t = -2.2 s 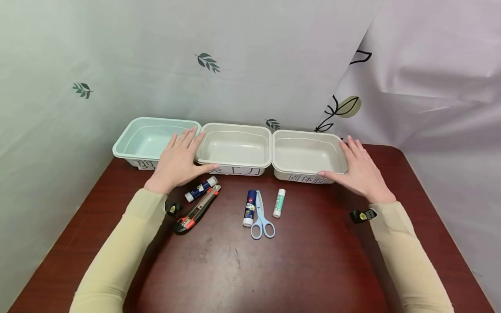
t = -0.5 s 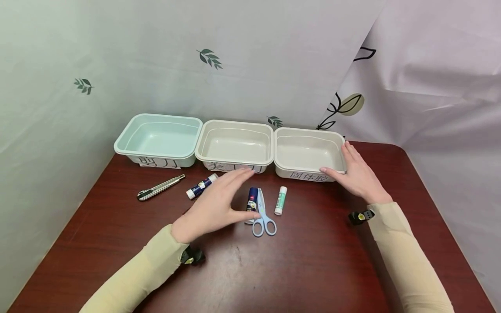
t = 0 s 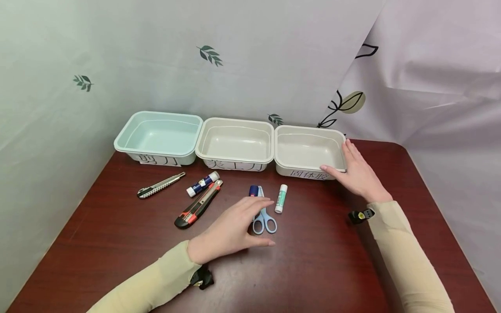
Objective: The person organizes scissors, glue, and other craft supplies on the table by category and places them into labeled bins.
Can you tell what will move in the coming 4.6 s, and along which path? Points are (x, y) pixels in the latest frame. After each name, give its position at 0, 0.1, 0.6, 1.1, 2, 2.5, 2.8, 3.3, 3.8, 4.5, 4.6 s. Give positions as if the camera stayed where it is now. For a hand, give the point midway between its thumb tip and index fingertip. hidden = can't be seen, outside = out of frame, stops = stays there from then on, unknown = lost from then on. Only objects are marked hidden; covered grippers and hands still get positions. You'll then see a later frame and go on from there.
light blue scissors: (264, 213) (264, 213) (263, 210) (264, 213) (261, 215) (261, 214) (255, 191) (223, 155) (187, 128) (167, 124) (167, 124)
large dark blue glue stick: (253, 195) (253, 195) (253, 195) (247, 202) (228, 195) (227, 194) (230, 195) (235, 198) (246, 201) (266, 209) (270, 211)
green and white glue stick: (281, 198) (281, 198) (281, 198) (281, 198) (312, 208) (335, 217) stops
left hand: (271, 225) (273, 230) (279, 244) (273, 249) (248, 222) (247, 224) (241, 202) (208, 166) (170, 140) (151, 132) (151, 133)

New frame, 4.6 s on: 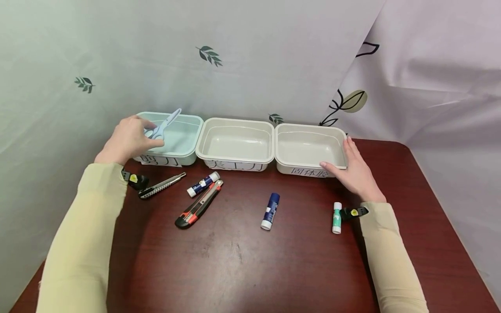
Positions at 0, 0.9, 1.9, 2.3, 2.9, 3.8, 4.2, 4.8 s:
light blue scissors: (163, 126) (165, 144) stops
large dark blue glue stick: (270, 211) (310, 227) (330, 235) stops
left hand: (151, 134) (155, 121) (176, 124) (186, 133) (195, 151) (200, 190) (198, 200) (198, 209)

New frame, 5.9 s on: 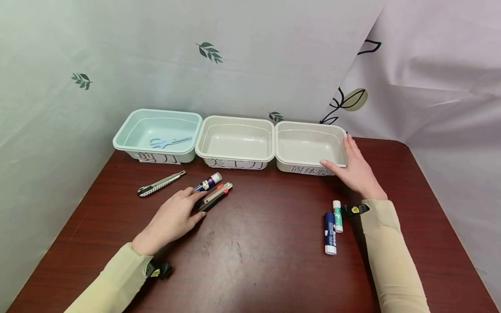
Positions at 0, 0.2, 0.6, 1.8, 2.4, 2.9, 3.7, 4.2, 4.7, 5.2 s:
black and red utility knife: (208, 200) (210, 199) (210, 199) (210, 161) (217, 137) (223, 126) (239, 149) stops
left hand: (199, 204) (200, 202) (201, 202) (199, 165) (207, 139) (212, 126) (227, 130) (225, 127) (224, 131) (221, 140)

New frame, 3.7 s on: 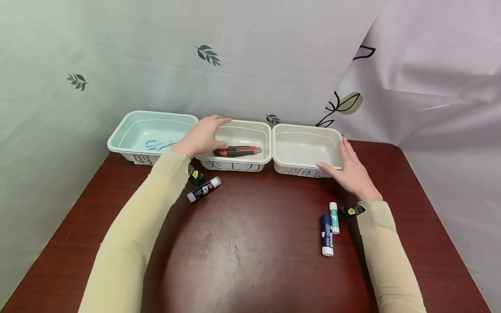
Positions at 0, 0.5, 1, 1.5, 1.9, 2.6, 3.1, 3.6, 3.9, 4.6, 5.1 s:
left hand: (225, 132) (223, 129) (222, 133) (219, 142) (215, 150) (199, 160) (184, 165) (167, 170) (159, 178) (150, 185) (149, 185)

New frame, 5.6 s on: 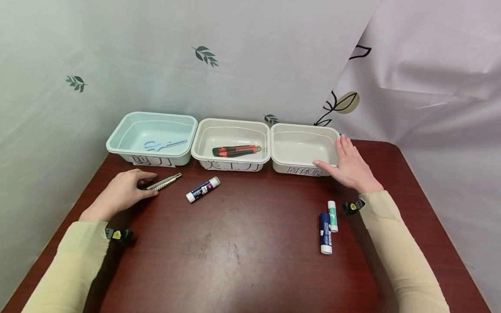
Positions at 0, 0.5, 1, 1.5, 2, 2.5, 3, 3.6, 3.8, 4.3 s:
slim silver utility knife: (160, 184) (161, 184) (161, 183) (165, 180) (171, 177) (180, 172) (188, 162) (207, 149) (213, 147) (224, 134)
left hand: (149, 185) (152, 186) (153, 186) (157, 184) (164, 180) (174, 174) (182, 165) (200, 150) (207, 149) (221, 135)

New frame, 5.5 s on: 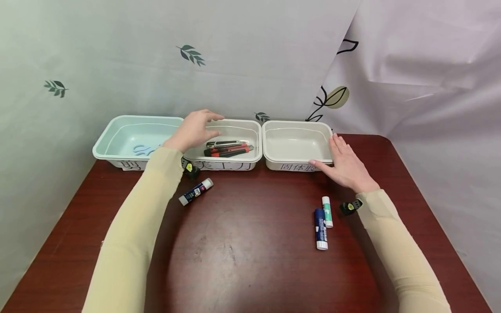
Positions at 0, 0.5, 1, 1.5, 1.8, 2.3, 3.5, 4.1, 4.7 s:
blue glue stick with white ends: (196, 191) (196, 191) (196, 191) (196, 191) (196, 191) (198, 189) (198, 191) (198, 189) (205, 186)
left hand: (218, 124) (216, 123) (217, 126) (216, 149) (210, 167) (198, 188) (195, 194) (194, 193) (203, 190)

